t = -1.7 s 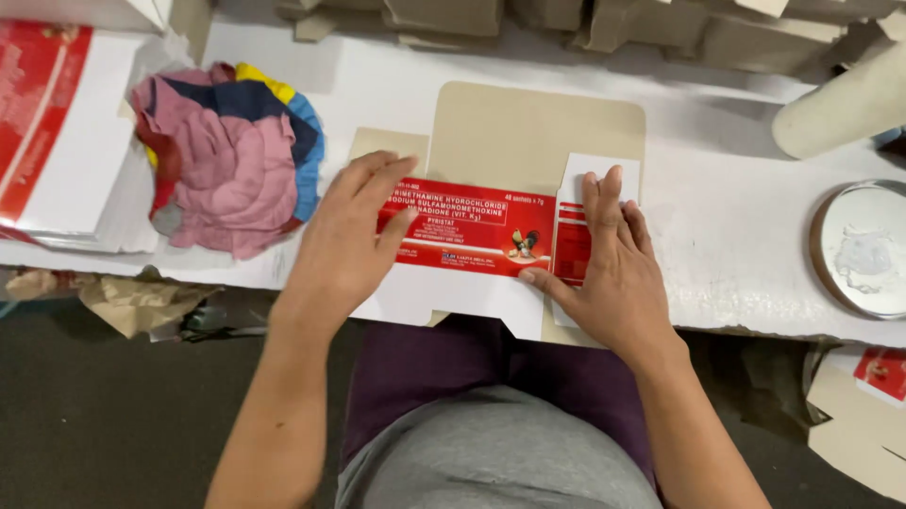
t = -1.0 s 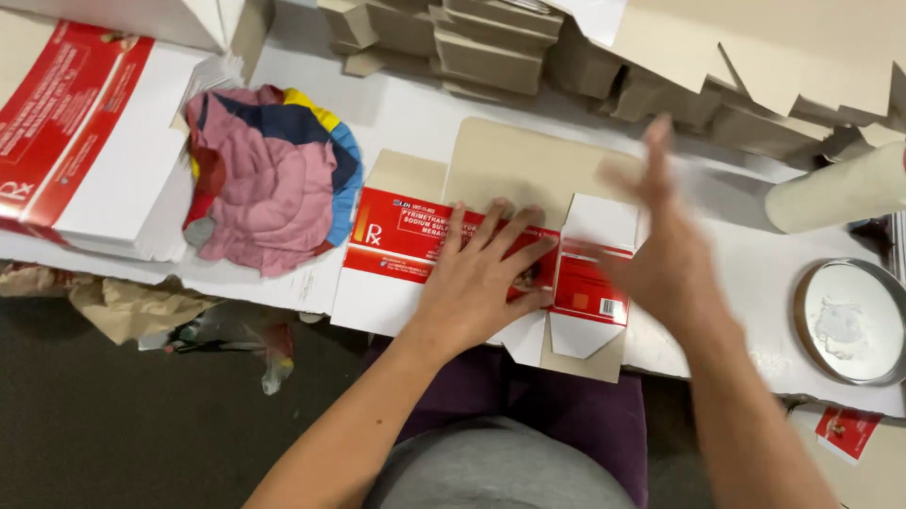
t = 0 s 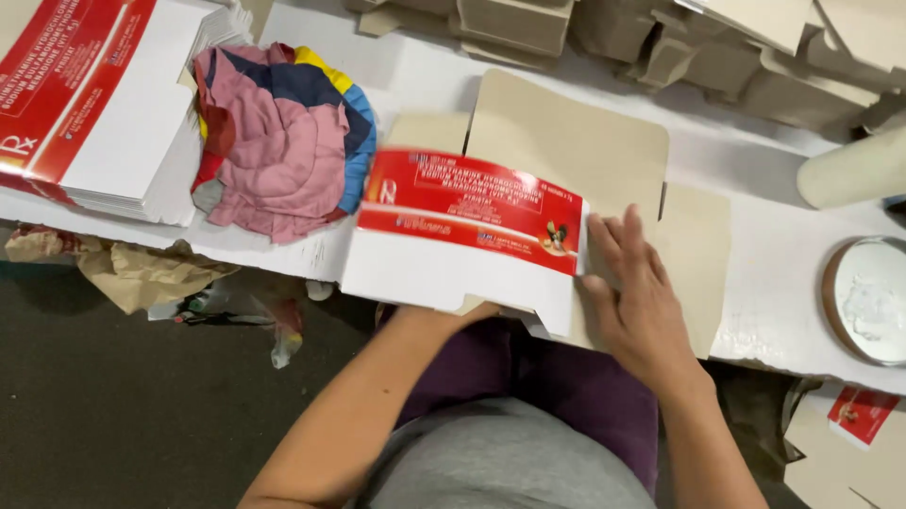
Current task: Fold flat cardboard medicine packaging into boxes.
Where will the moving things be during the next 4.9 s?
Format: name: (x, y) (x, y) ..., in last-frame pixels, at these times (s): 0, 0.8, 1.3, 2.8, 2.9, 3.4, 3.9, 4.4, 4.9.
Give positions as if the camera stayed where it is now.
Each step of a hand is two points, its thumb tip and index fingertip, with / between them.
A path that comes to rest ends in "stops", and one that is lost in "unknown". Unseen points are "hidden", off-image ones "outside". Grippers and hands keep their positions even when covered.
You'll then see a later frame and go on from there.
red and white medicine carton: (538, 219) (557, 226) (561, 226) (544, 238) (542, 234) (529, 233) stops
left hand: (458, 187)/(453, 149) (471, 190)/(455, 165) (476, 203)/(457, 156) (572, 231)/(560, 203) (571, 230)/(557, 202) (565, 228)/(553, 204) stops
right hand: (588, 286)/(643, 214) (562, 323)/(655, 219) (558, 325)/(653, 215) (709, 316)/(743, 276) (628, 295)/(641, 251) (594, 258)/(587, 223) (569, 335)/(566, 295) (576, 336)/(582, 294) (598, 282)/(608, 250)

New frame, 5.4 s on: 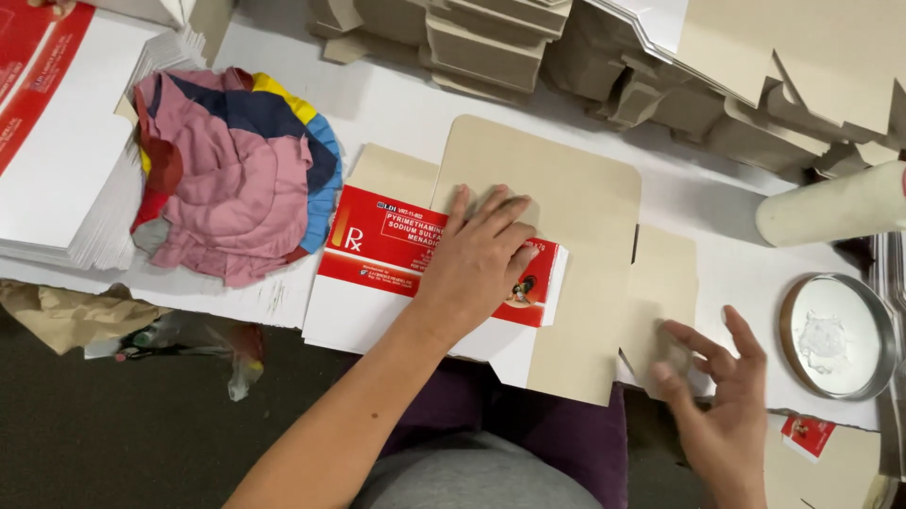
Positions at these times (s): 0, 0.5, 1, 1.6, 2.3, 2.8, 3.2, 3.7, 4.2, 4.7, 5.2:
multicolored cloth rag: (236, 174) (236, 174) (236, 174) (236, 174) (481, 259) (463, 309) (464, 451) (496, 308) (500, 284) (321, 236) (251, 176)
red and white medicine carton: (722, 35) (722, 35) (722, 35) (722, 35) (722, 35) (722, 35) (722, 35) (722, 35) (722, 35) (722, 24) (722, 13)
left hand: (531, 249)/(526, 233) (527, 249)/(527, 230) (521, 244)/(518, 227) (528, 244)/(514, 225) (532, 280)/(541, 236) (537, 328)/(544, 281) (515, 418)/(563, 390) (547, 314)/(538, 279) (546, 277)/(539, 250) (372, 229)/(356, 207) (422, 232)/(409, 176)
right hand: (652, 369)/(728, 309) (634, 393)/(756, 320) (571, 293)/(586, 233) (504, 340)/(591, 225) (579, 301)/(613, 230) (571, 298)/(614, 228) (580, 289)/(610, 229) (578, 292)/(607, 227) (573, 291)/(605, 227) (534, 305)/(604, 231) (519, 324)/(602, 227)

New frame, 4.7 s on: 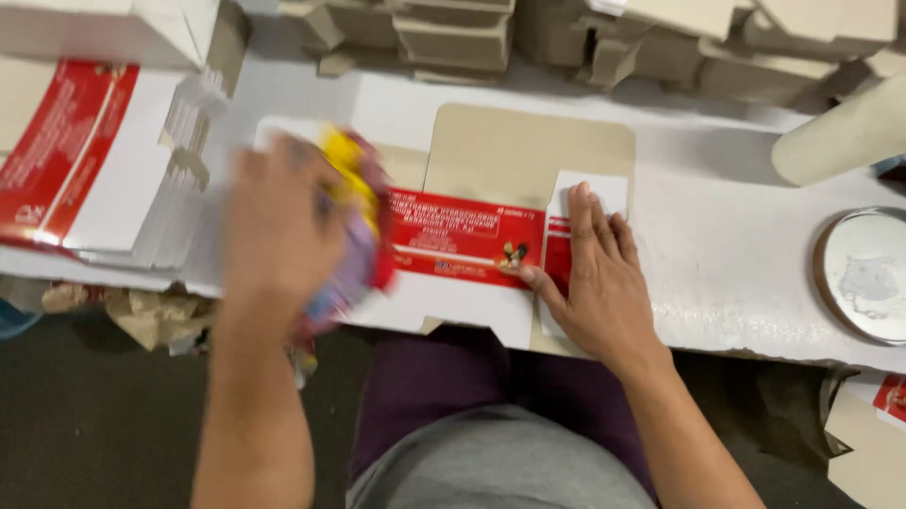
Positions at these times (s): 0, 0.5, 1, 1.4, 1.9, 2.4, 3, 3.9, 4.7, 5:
multicolored cloth rag: (328, 226) (262, 184) stops
red and white medicine carton: outside outside outside outside (522, 189) (501, 231) (507, 228) (480, 249) (494, 243) (494, 239)
left hand: (355, 210)/(339, 191) (408, 211)/(391, 160) (403, 206)/(370, 147) (395, 199)/(357, 143) (233, 182)/(240, 138) (419, 219)/(408, 196) (435, 232)/(399, 153) (506, 237)/(491, 208) (517, 235)/(508, 214) (517, 234)/(508, 212)
right hand: (524, 273)/(586, 189) (512, 294)/(583, 186) (615, 19)/outside outside (561, 305)/(552, 286) (521, 306)/(565, 206) (512, 324)/(574, 206) (805, 310)/(899, 272) (568, 274)/(559, 239) (560, 265)/(545, 229)

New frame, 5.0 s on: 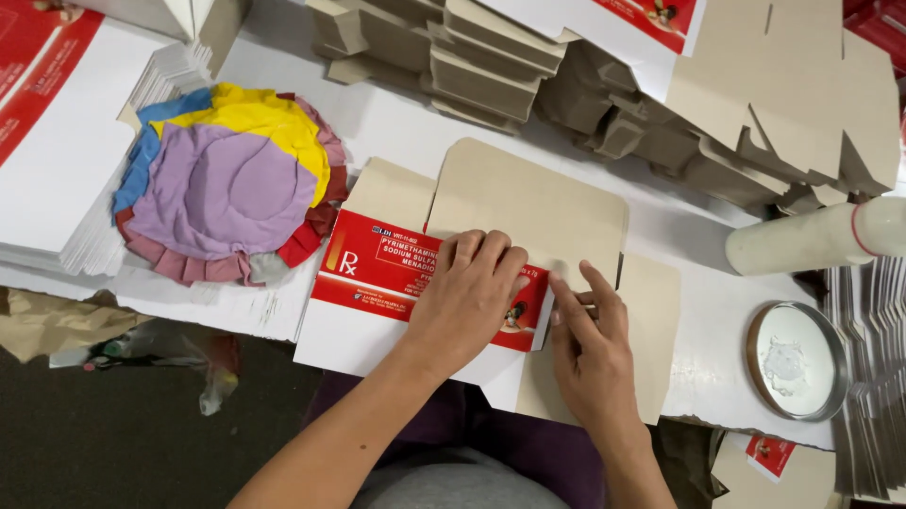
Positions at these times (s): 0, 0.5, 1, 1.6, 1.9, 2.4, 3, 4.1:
left hand: (524, 282)/(516, 257) (528, 282)/(515, 256) (525, 280)/(513, 256) (513, 282)/(517, 263) (513, 281)/(517, 265) (511, 284)/(514, 267) (533, 292)/(522, 265) (540, 413)/(526, 351)
right hand: (559, 317)/(552, 280) (558, 386)/(538, 349) (559, 392)/(539, 351) (628, 420)/(704, 370) (650, 417)/(777, 395) (558, 323)/(598, 266) (499, 370)/(589, 264) (569, 322)/(597, 264)

